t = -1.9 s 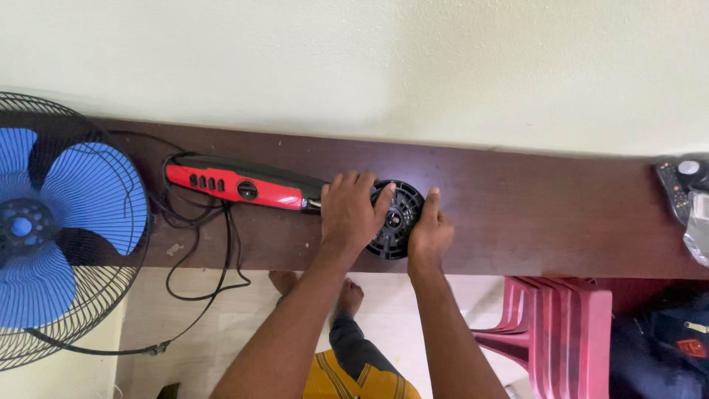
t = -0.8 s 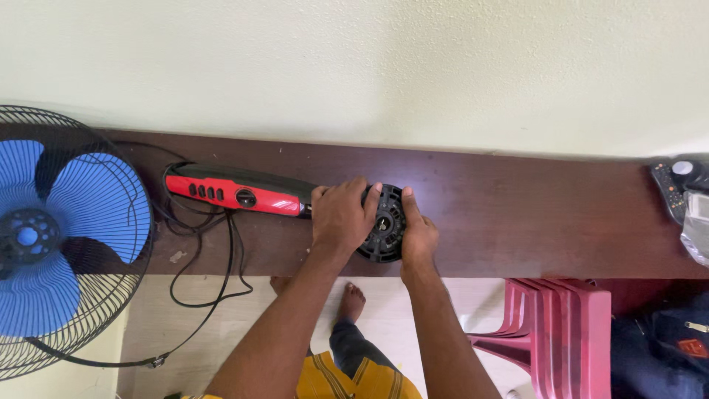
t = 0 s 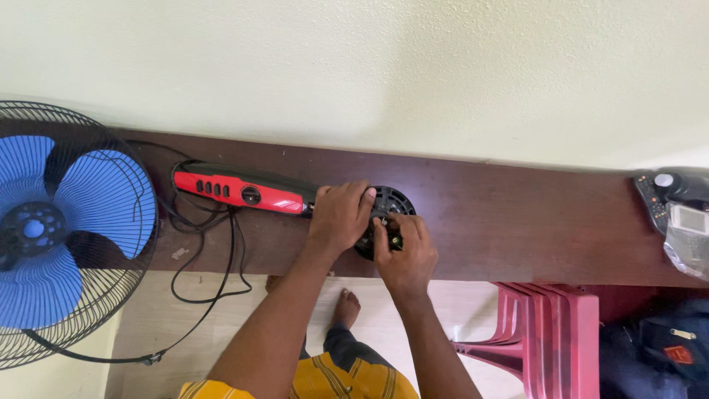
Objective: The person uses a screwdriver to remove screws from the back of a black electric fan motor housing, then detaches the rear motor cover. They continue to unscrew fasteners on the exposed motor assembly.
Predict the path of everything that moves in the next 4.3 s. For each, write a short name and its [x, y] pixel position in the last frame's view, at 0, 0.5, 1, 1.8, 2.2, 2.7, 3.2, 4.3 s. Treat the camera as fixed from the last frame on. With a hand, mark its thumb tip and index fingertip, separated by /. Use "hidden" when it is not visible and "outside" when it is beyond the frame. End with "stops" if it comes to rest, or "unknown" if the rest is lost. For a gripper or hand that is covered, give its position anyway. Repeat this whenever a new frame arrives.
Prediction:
green-handled screwdriver: [395, 241] [430, 233] [425, 232] [421, 228] [430, 230] [420, 220] [425, 210] [411, 214]
left hand: [372, 191]/[366, 190] [381, 267]/[375, 178] [374, 259]/[374, 180] [375, 258]/[376, 177] [385, 263]/[379, 174] [391, 260]/[380, 175] stops
right hand: [378, 222]/[391, 217] [408, 219]/[416, 208] [407, 222]/[412, 216] [407, 217]/[410, 220] [410, 215]/[418, 219] [455, 203]/[430, 211] [419, 205]/[432, 195] [404, 214]/[407, 204]

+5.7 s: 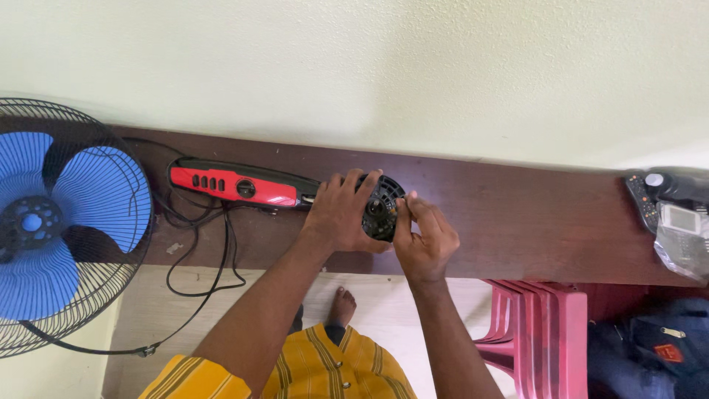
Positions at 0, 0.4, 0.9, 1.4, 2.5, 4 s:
green-handled screwdriver: [400, 207] [404, 206] [405, 205] [404, 205] [407, 209] [406, 224]
left hand: [387, 250]/[374, 172] [384, 253]/[372, 174] [386, 250]/[384, 171] [387, 252]/[382, 173] [388, 253]/[380, 171] [378, 247]/[358, 156]
right hand: [402, 197]/[406, 199] [411, 197]/[415, 204] [408, 195]/[416, 208] [407, 192]/[415, 206] [409, 202]/[425, 214] [390, 213]/[396, 217]

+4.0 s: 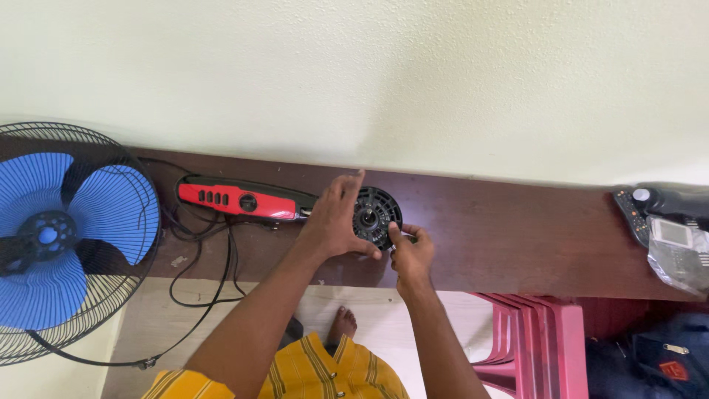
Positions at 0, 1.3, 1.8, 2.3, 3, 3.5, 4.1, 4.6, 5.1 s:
green-handled screwdriver: [407, 236] [406, 244] [399, 231] [402, 221] [392, 223] [375, 220] stops
left hand: [379, 258]/[360, 170] [346, 212]/[333, 204] [374, 249]/[354, 209] [378, 245]/[368, 199] stops
right hand: [391, 226]/[398, 229] [419, 227]/[406, 223] [423, 215]/[420, 217] [396, 222]/[418, 209] [387, 225]/[401, 209] [376, 223]/[376, 205] [369, 213]/[386, 215] stops

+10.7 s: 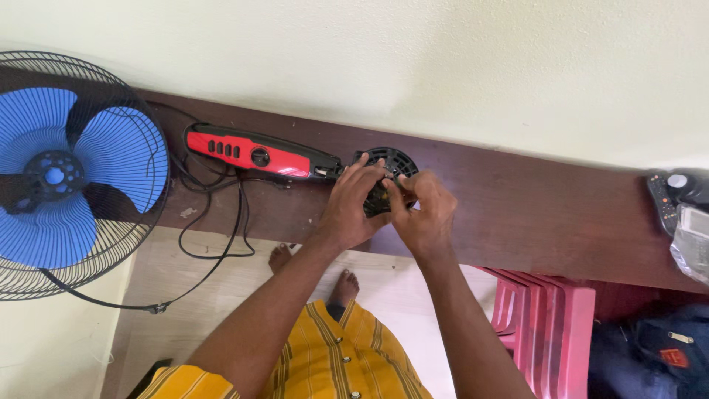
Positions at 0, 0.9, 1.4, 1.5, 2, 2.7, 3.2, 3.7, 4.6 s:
green-handled screwdriver: [395, 185] [394, 186] [395, 189] [397, 188] [396, 186] [396, 188] [398, 191] [413, 192] [420, 245]
left hand: [394, 217]/[383, 169] [393, 219]/[383, 170] [392, 219]/[384, 172] [392, 218]/[382, 170] [391, 216]/[383, 171] [389, 218]/[383, 171] [392, 218]/[382, 168] [390, 227]/[381, 161] [386, 230]/[387, 162]
right hand: [385, 181]/[403, 186] [390, 182]/[403, 189] [388, 182]/[404, 190] [386, 184]/[410, 196] [381, 186]/[400, 187] [389, 179]/[405, 181] [399, 184]/[410, 186] [416, 188]/[434, 179] [423, 223]/[420, 227]

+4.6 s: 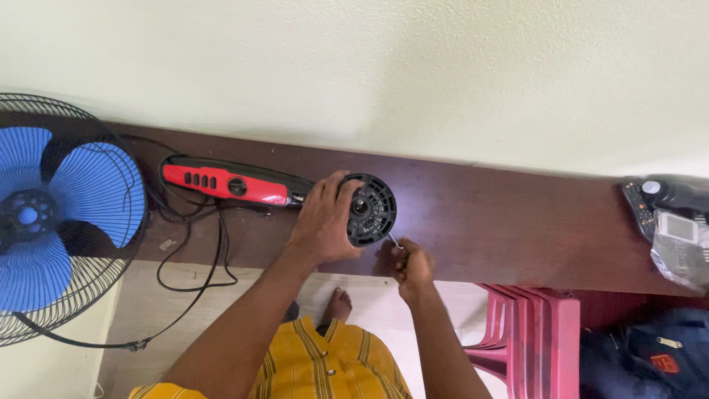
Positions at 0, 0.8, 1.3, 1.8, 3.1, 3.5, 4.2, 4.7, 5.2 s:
green-handled screwdriver: [400, 259] [396, 241] [406, 217] [396, 189] [368, 192] [370, 196] [378, 200] stops
small screw: hidden hidden hidden hidden hidden [351, 180] [350, 187] [348, 193] [349, 195]
left hand: [360, 248]/[357, 181] [360, 259]/[331, 177] [367, 256]/[334, 176] [376, 214]/[357, 187] [348, 182]/[352, 179] [348, 176]/[348, 177] [338, 207]/[347, 198] [339, 204]/[348, 188] [345, 206]/[346, 193]
right hand: [402, 237]/[399, 241] [409, 207]/[375, 225] [393, 213]/[392, 223] [382, 195]/[385, 188] [353, 183]/[355, 177] [358, 186]/[354, 181] [361, 190]/[365, 205] stops

